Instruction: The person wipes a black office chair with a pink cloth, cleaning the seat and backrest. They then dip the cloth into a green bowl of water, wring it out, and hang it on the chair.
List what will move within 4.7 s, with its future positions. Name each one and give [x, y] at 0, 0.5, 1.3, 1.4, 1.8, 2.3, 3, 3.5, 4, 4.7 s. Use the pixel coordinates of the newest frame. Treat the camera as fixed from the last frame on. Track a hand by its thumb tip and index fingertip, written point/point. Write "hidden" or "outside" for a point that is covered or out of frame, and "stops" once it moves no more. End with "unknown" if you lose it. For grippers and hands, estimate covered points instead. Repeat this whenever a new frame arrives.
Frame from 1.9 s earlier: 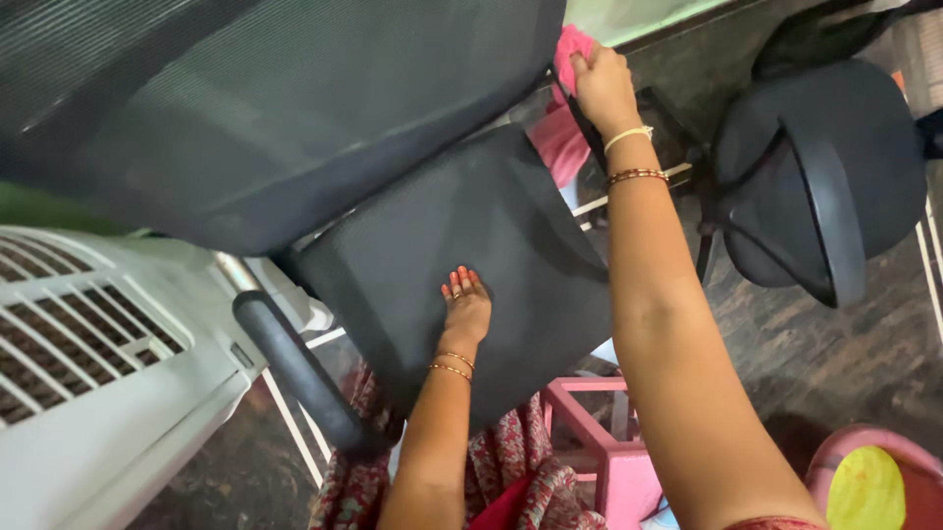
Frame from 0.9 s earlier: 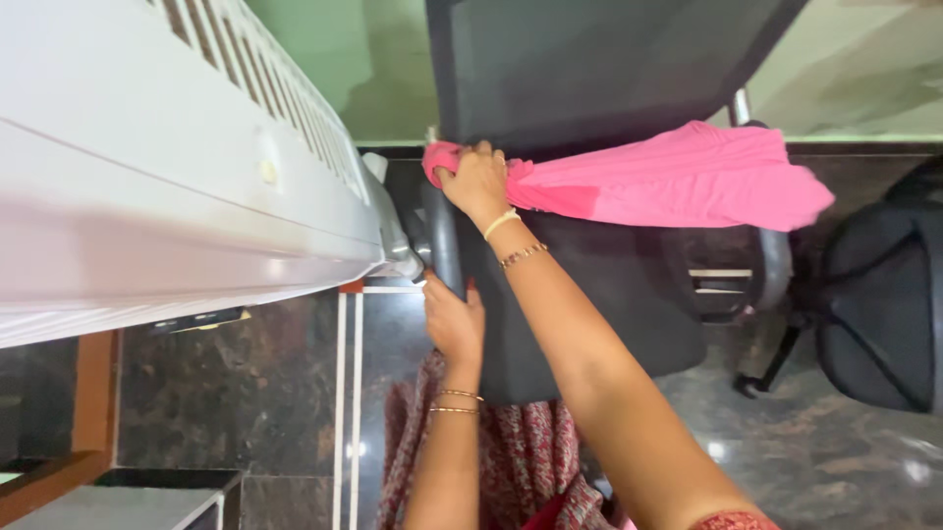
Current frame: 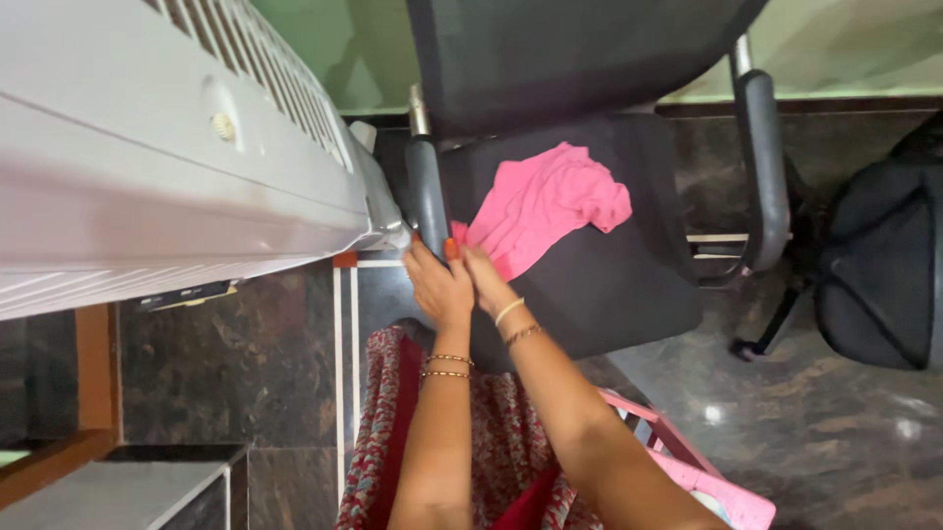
pink cloth: [542, 206] [532, 230] [641, 392] [685, 421] [837, 483] [873, 431] [842, 350] [867, 348] [810, 321] [839, 338]
black swivel office chair with wheels: [884, 258] [884, 258] [884, 258] [884, 258] [884, 258] [884, 258] [898, 263] [885, 261] [855, 243] [840, 228]
left hand: [453, 240]/[413, 232] [450, 236]/[412, 229] [526, 360]/[497, 338] [546, 364]/[522, 337] [660, 379]/[653, 347] [777, 375]/[767, 342] [901, 276]/[934, 261] [858, 282]/[893, 256] [808, 257]/[843, 234] [811, 237]/[819, 232]
right hand: [458, 243]/[446, 250] [475, 325]/[481, 329] [759, 431]/[762, 434] [820, 459]/[820, 461] outside outside [869, 360]/[927, 348] [877, 355]/[896, 351] [794, 341]/[861, 328] [850, 349]/[893, 338]

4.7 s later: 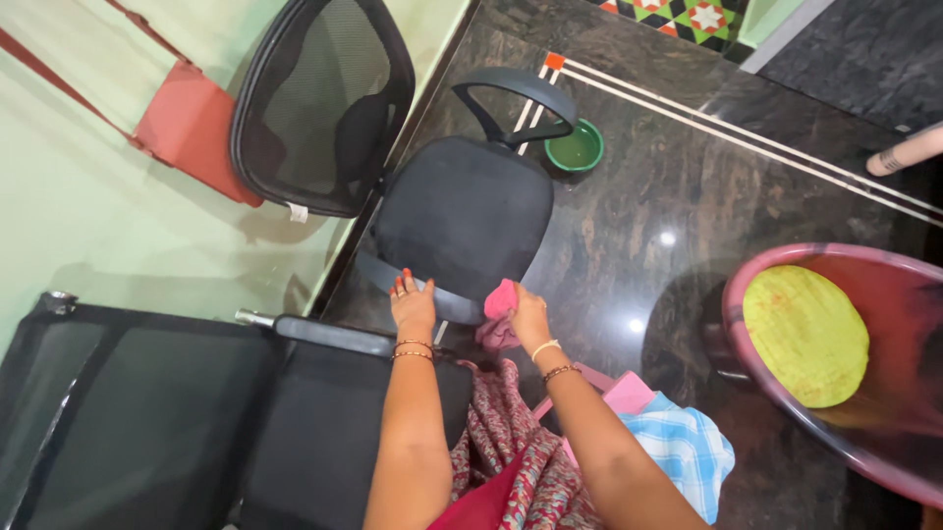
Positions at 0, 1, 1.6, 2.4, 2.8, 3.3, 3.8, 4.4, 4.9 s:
pink cloth: [500, 312] [582, 204] [662, 126] [710, 66] [714, 57] [727, 54] [694, 88] [676, 89] [608, 127]
left hand: [425, 293]/[430, 278] [575, 195]/[570, 196] [656, 115]/[653, 113] [703, 62]/[697, 66] [710, 61]/[700, 57] [728, 72]/[711, 70] [701, 94]/[692, 90] [671, 108]/[642, 96] [618, 144]/[594, 150]
right hand: [511, 308]/[513, 280] [616, 183]/[623, 155] [682, 126]/[688, 110] [724, 50]/[721, 43] [730, 55]/[720, 44] [741, 26]/[731, 17] [711, 67]/[706, 61] [697, 66]/[679, 66] [600, 99]/[592, 97]

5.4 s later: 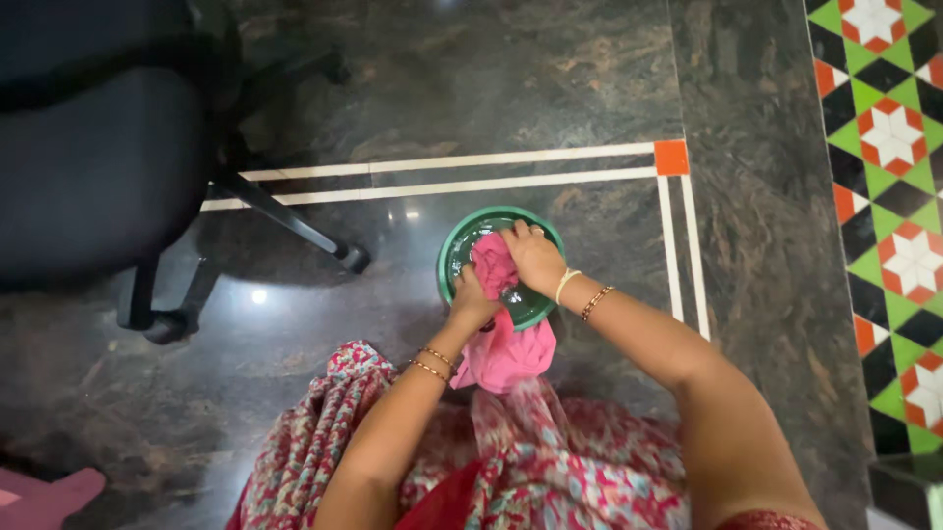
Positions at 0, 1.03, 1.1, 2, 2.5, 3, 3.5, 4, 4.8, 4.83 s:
left hand: [502, 304]/[472, 263] [489, 284]/[479, 262] [488, 285]/[480, 263] [487, 277]/[492, 257] [506, 291]/[487, 245] [516, 284]/[503, 249] [490, 260]/[484, 246] [488, 252]/[456, 231] [494, 274]/[505, 266] [495, 274]/[506, 266]
right hand: [520, 257]/[502, 229] [514, 259]/[497, 240] [514, 259]/[497, 241] [505, 285]/[483, 246] [513, 252]/[496, 229] [505, 245]/[500, 234] [511, 229]/[506, 233] [485, 245]/[484, 240] [482, 232]/[483, 232] [481, 231]/[484, 232]

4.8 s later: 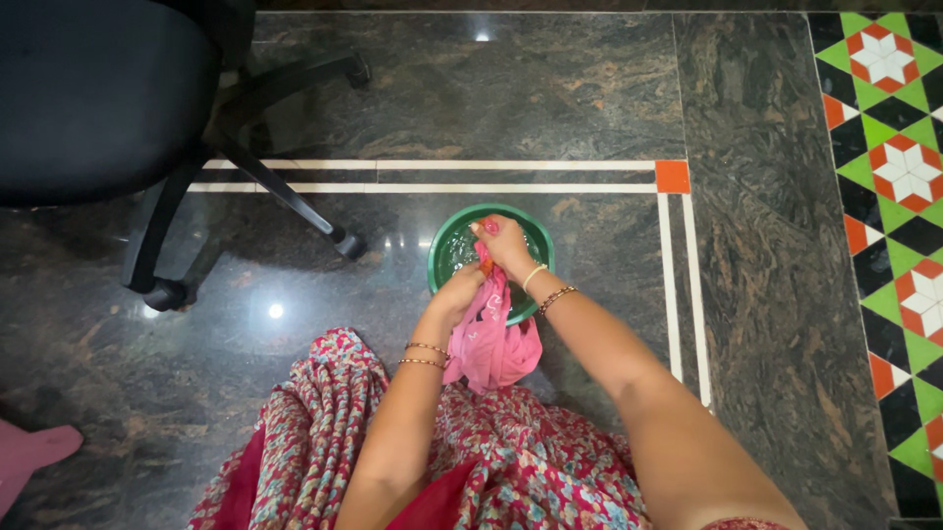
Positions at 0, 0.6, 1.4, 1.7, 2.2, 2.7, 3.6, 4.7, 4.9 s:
pink cloth: [489, 321] [493, 323] [502, 318] [505, 320] [508, 320] [505, 317] [506, 320] [502, 326] [505, 331]
left hand: [485, 272]/[498, 266] [501, 290]/[506, 287] [489, 273]/[492, 263] [497, 278]/[501, 264] [505, 270]/[500, 243] [501, 262]/[512, 265] [500, 269]/[513, 267] [521, 272]/[520, 263] [524, 278]/[527, 271]
right hand: [474, 227]/[477, 229] [483, 204]/[487, 225] [479, 237]/[472, 233] [466, 251]/[474, 250] [479, 247]/[484, 237] [477, 235]/[483, 231] [471, 233]/[481, 247] [471, 276]/[470, 270] [468, 275]/[471, 276]

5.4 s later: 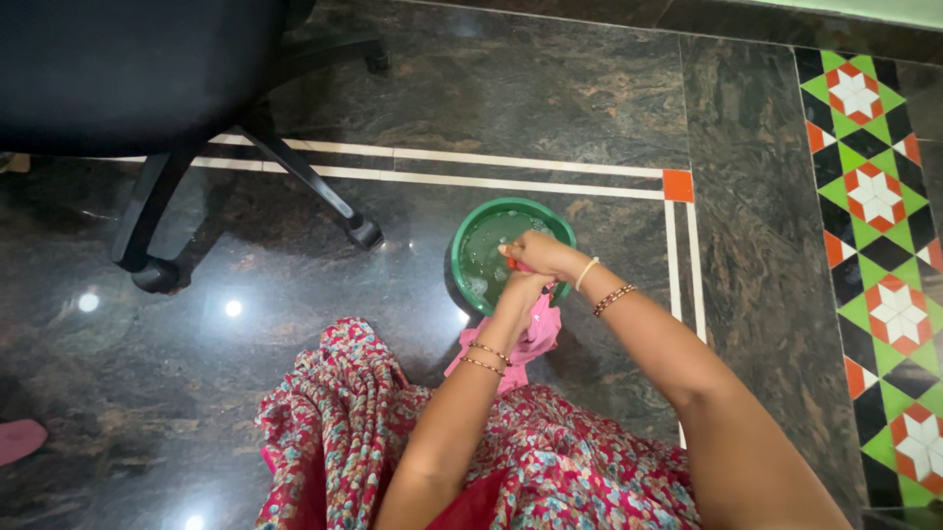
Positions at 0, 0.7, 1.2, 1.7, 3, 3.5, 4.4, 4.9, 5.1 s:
pink cloth: [530, 330] [529, 331] [529, 320] [527, 316] [529, 339] [531, 338] [533, 335] [529, 311] [532, 314]
left hand: [554, 275]/[553, 271] [547, 275]/[535, 278] [547, 274]/[538, 254] [532, 259]/[537, 254] [535, 274]/[526, 279] [538, 273]/[524, 272] [553, 283]/[515, 271] [532, 273]/[523, 248] [531, 276]/[522, 248]
right hand: [501, 251]/[517, 266] [502, 240]/[514, 256] [512, 233]/[501, 240] [519, 232]/[506, 243] [505, 247]/[508, 252] [505, 240]/[511, 247] [510, 241]/[513, 247] [543, 222]/[524, 231] [554, 259]/[532, 235]

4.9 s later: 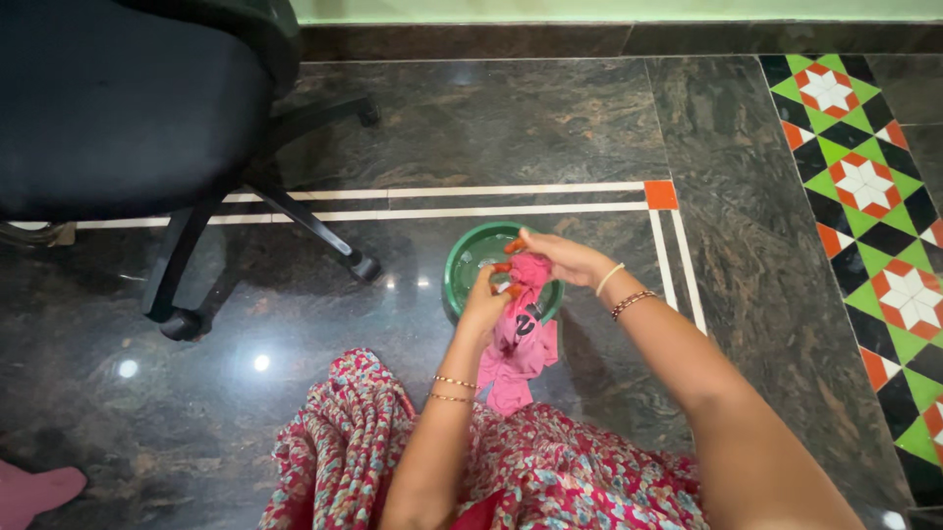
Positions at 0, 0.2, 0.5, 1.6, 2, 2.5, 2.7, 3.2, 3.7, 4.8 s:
pink cloth: [520, 327] [521, 328] [524, 321] [359, 315] [335, 328] [366, 305] [347, 285] [330, 262] [244, 129] [257, 27]
left hand: [520, 291]/[510, 268] [517, 293]/[508, 269] [531, 295]/[534, 284] [311, 251]/[305, 232] [303, 274]/[285, 233] [345, 335]/[359, 308] [311, 302]/[319, 264] [288, 276]/[286, 244] [129, 163]/[99, 104] [202, 86]/[181, 65]
right hand: [520, 241]/[507, 252] [532, 273]/[512, 254] [531, 247]/[518, 237] [374, 264]/[377, 251] [355, 287]/[358, 258] [345, 233]/[334, 209] [371, 204]/[367, 169] [393, 215]/[385, 191] [390, 49]/[379, 11] [369, 64]/[369, 57]

